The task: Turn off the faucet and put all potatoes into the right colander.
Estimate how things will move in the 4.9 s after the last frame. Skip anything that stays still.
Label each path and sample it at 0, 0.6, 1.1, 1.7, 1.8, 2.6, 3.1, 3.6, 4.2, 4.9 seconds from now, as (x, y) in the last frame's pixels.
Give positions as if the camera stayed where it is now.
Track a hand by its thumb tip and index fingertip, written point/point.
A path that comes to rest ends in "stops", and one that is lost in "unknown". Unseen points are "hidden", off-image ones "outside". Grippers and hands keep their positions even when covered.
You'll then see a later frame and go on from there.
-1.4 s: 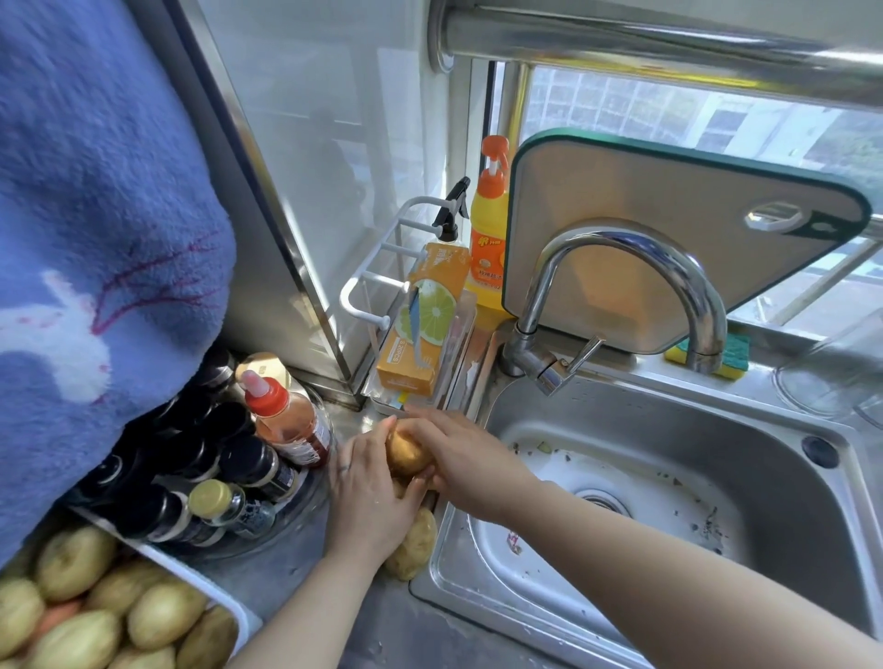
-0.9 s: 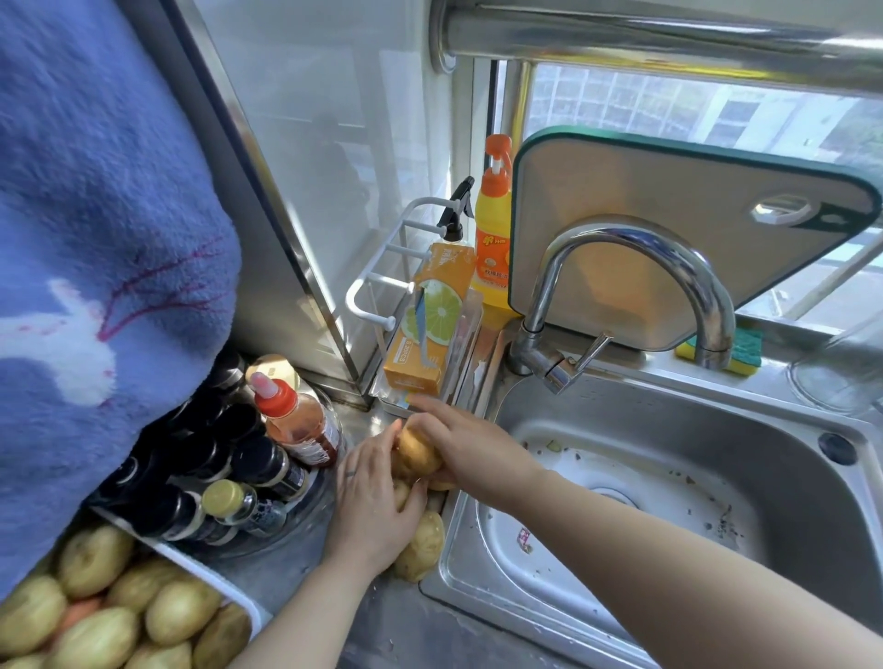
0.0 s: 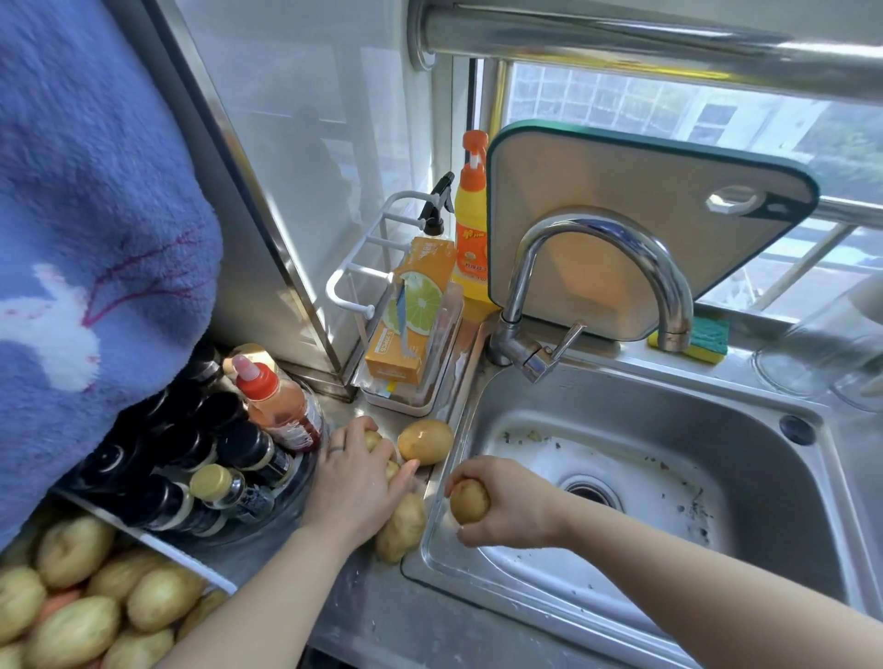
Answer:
small round potato: (469, 499) (436, 566) (413, 536) (534, 512) (550, 504) (546, 502) (515, 476) outside outside outside
oval yellow potato: (402, 527) (402, 527) (380, 479) (514, 457) (537, 452) (552, 450) (520, 432) outside outside outside
large yellow potato: (377, 450) (370, 430) (351, 431) (417, 486) (431, 498) (454, 509) (452, 489) (793, 534) outside outside
golden-brown potato: (425, 441) (425, 441) (425, 441) (425, 441) (425, 441) (456, 437) (466, 423) outside outside outside
left hand: (417, 455)/(392, 457) (395, 421)/(392, 432) (321, 367)/(351, 382) (457, 449)/(436, 448) (464, 468)/(447, 453) (480, 471)/(455, 481) (478, 432)/(472, 434) (867, 488)/(791, 473) outside outside
right hand: (458, 528)/(446, 492) (448, 573)/(397, 548) (415, 544)/(381, 514) (532, 533)/(483, 473) (543, 530)/(500, 467) (537, 526)/(500, 461) (497, 491)/(472, 436) (861, 565)/(816, 460) outside outside

